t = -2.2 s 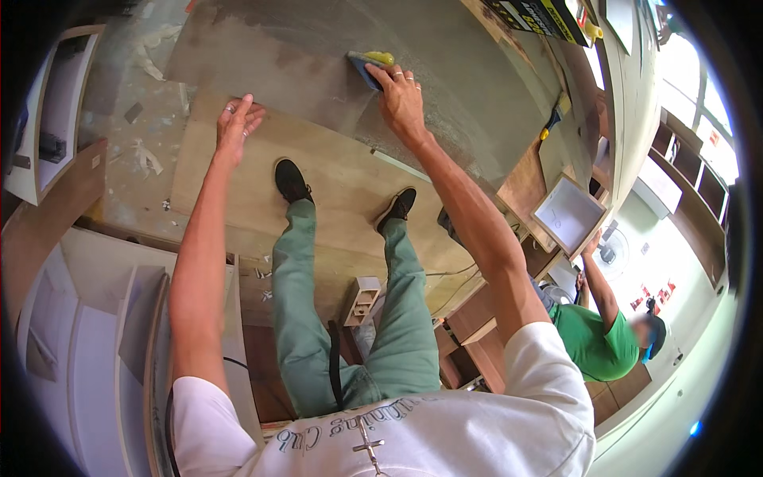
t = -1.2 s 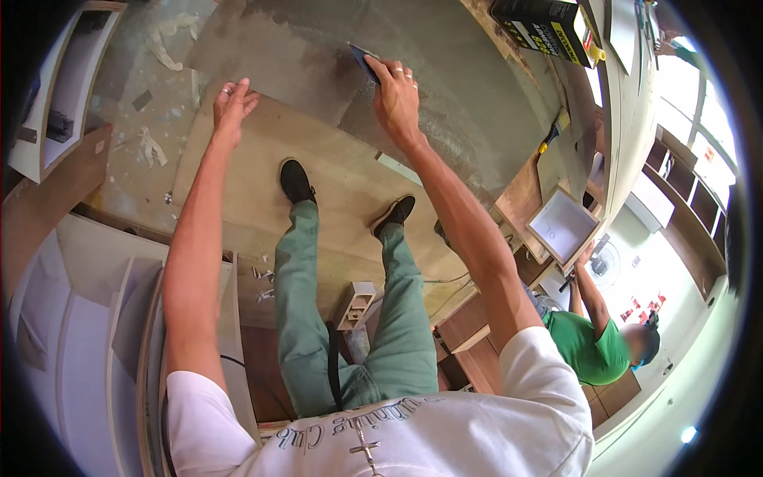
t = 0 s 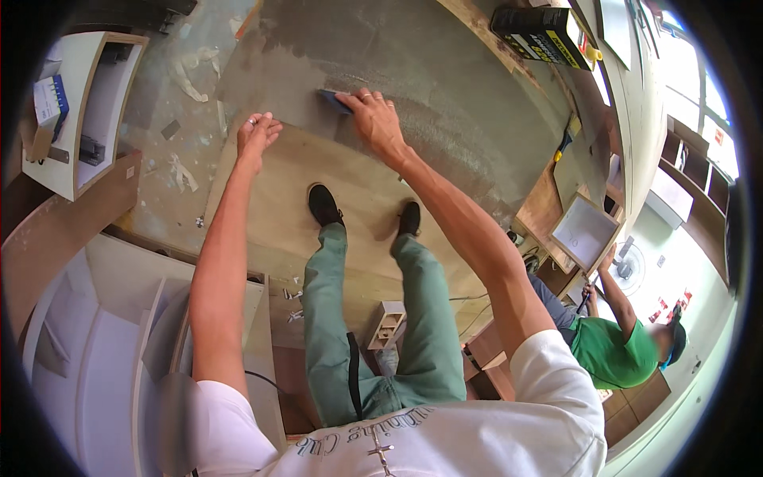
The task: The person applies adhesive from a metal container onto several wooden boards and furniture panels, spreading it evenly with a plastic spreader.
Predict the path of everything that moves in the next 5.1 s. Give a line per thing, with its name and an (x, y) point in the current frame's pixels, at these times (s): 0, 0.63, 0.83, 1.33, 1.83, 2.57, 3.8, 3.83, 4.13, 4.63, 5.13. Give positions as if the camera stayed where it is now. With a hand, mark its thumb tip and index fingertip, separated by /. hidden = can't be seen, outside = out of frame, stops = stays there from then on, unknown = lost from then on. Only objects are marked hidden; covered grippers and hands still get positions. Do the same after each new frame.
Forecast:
blue plastic spreader: (336, 101) (319, 161) (334, 107) (363, 108) (465, 161) (323, 79) (427, 150) (430, 157) (443, 173) (401, 135) (372, 123)
black and yellow adhesive can: (545, 36) (545, 36) (545, 36) (545, 36) (545, 36) (545, 36) (524, 36) (525, 36) (504, 21) (192, 76) (186, 74)
large gray-brown laminate sheet: (393, 89) (398, 90) (389, 84) (403, 97) (391, 106) (401, 94) stops
left hand: (271, 109)/(274, 116) (254, 108)/(256, 115) (248, 111)/(250, 116) (210, 96)/(200, 94) (226, 91)/(223, 88) (260, 27)/(268, 20) (547, 31)/(554, 18) (547, 36)/(555, 23) (471, 4)/outside (185, 78)/(201, 10) (190, 67)/(200, 4)
right hand: (369, 104)/(353, 84) (337, 170)/(322, 154) (351, 131)/(338, 107) (385, 135)/(379, 112) (461, 173)/(471, 161) (321, 104)/(331, 78) (422, 164)/(440, 148) (425, 170)/(442, 155) (438, 178)/(451, 167) (393, 153)/(403, 137) (365, 139)/(375, 123)

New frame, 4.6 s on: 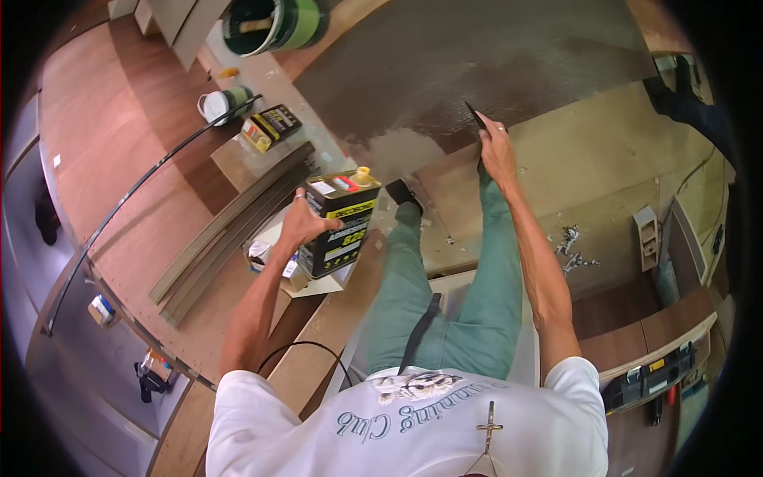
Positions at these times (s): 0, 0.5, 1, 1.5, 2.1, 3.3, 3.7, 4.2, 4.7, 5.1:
blue plastic spreader: (475, 114) (451, 130) (461, 122) (459, 129) (413, 141) (411, 151) (408, 137) (409, 134) (412, 124) (371, 159)
black and yellow adhesive can: (339, 223) (334, 227) (339, 223) (342, 224) (344, 229) (325, 79) outside outside outside outside
left hand: (337, 224)/(309, 194) (333, 223)/(305, 195) (340, 215)/(313, 185) (343, 216)/(318, 188) (342, 224)/(316, 193) (325, 116)/(287, 84) outside (346, 21)/(319, 7) (382, 177)/(382, 173) (384, 177)/(386, 171)
right hand: (483, 132)/(477, 114) (458, 144)/(453, 127) (470, 137)/(464, 120) (467, 142)/(461, 125) (431, 157)/(416, 141) (430, 158)/(413, 148) (430, 145)/(412, 135) (432, 133)/(411, 127) (429, 135)/(411, 123) (382, 163)/(368, 153)

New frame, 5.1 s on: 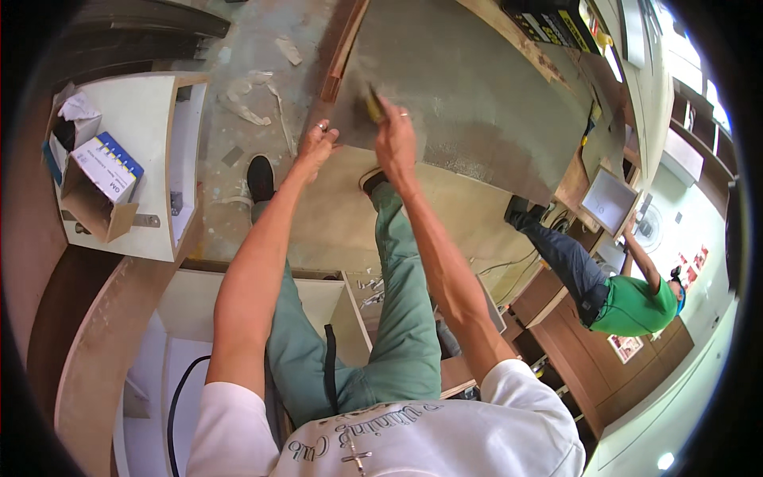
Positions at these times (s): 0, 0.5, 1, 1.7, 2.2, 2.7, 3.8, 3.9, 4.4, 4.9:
blue plastic spreader: (376, 104) (410, 78) (390, 52) (349, 68) (413, 93) (338, 135) (372, 160) (411, 157) (450, 106) (429, 109)
large gray-brown laminate sheet: (459, 95) (478, 90) (480, 89) (477, 89) (474, 89) (465, 89) (471, 102) stops
left hand: (338, 129)/(325, 122) (365, 132)/(355, 111) (364, 132)/(351, 113) (364, 133)/(352, 115) (348, 124)/(361, 119) (330, 124)/(358, 123) (361, 144)/(376, 134) (377, 142)/(387, 132) (379, 127)/(402, 126) (379, 127)/(398, 126)
right hand: (386, 119)/(382, 96) (417, 90)/(417, 72) (388, 64)/(385, 49) (370, 65)/(366, 56) (410, 109)/(405, 89) (363, 147)/(350, 125) (398, 179)/(375, 160) (426, 168)/(415, 147) (453, 124)/(450, 104) (439, 129)/(426, 105)

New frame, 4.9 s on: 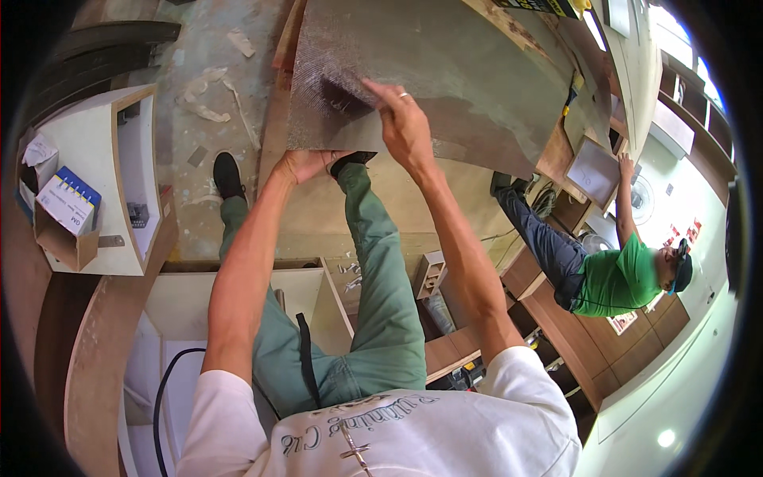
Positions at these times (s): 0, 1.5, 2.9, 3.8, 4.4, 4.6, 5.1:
blue plastic spreader: (362, 91) (318, 137) (439, 155) (487, 171) (450, 172) (435, 171) (437, 172)
black and yellow adhesive can: (542, 6) (542, 6) (542, 6) (540, 21) (330, 101) (267, 141) (275, 162)
large gray-brown laminate sheet: (429, 72) (425, 75) (423, 86) stops
left hand: (317, 116)/(340, 111) (321, 122)/(341, 115) (429, 36)/(417, 4) (554, 29)/(581, 2) (341, 122)/(344, 18) (287, 159)/(272, 51) (300, 180)/(274, 78)
right hand: (376, 110)/(357, 86) (357, 149)/(322, 136) (440, 167)/(441, 149) (487, 181)/(486, 169) (450, 184)/(451, 168) (438, 183)/(437, 169) (439, 186)/(437, 172)

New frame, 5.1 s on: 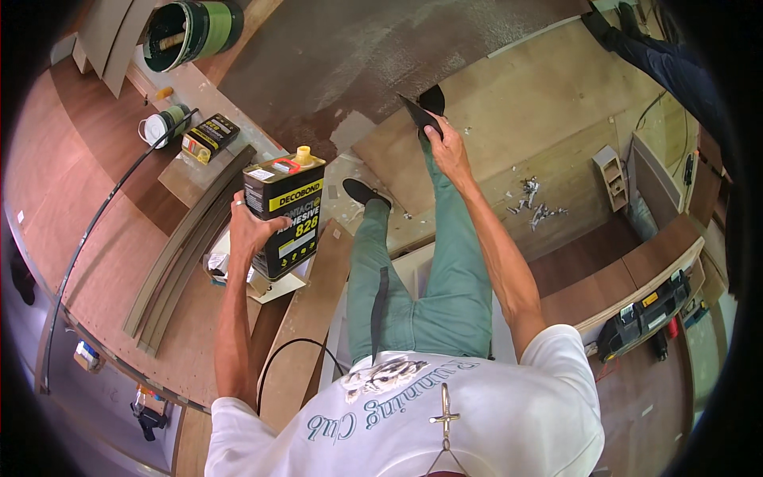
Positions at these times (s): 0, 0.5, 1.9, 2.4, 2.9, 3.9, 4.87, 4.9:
blue plastic spreader: (418, 114) (416, 119) (344, 145) (339, 114) (354, 147) (369, 123) (354, 91) (348, 94)
black and yellow adhesive can: (285, 215) (290, 215) (294, 209) (286, 232) (288, 254) (296, 245) stops
left hand: (285, 222)/(249, 192) (289, 224)/(251, 192) (294, 226)/(255, 196) (297, 262)/(260, 249) (299, 280)/(267, 272) (308, 273)/(276, 265) stops
right hand: (427, 125)/(424, 111) (426, 129)/(420, 114) (372, 141)/(347, 138) (359, 112)/(340, 109) (368, 150)/(352, 147) (383, 125)/(366, 122) (368, 103)/(358, 87) (359, 108)/(350, 91)

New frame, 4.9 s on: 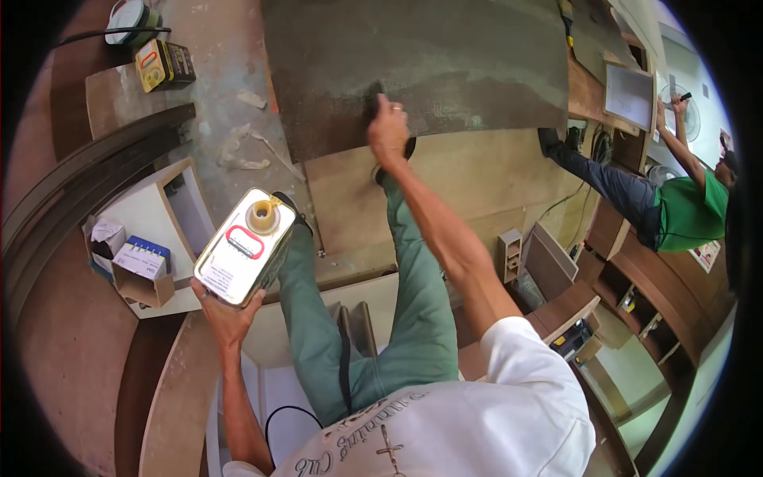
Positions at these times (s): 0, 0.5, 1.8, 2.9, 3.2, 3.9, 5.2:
blue plastic spreader: (376, 98) (374, 109) (534, 268) (609, 307) (626, 307) (611, 289) (612, 284)
black and yellow adhesive can: (246, 248) (229, 253) (588, 256) (638, 281) (645, 277) (645, 253) (648, 242)
left hand: (257, 294)/(204, 269) (245, 295)/(189, 277) (566, 294)/(607, 231) (636, 279)/(648, 266) (643, 276)/(654, 266) (644, 252)/(650, 245) (648, 246)/(648, 242)
right hand: (378, 117)/(379, 97) (390, 120)/(369, 120) (532, 274)/(530, 266) (610, 310)/(605, 307) (627, 309)/(623, 306) (613, 291)/(607, 291) (613, 285)/(610, 285)

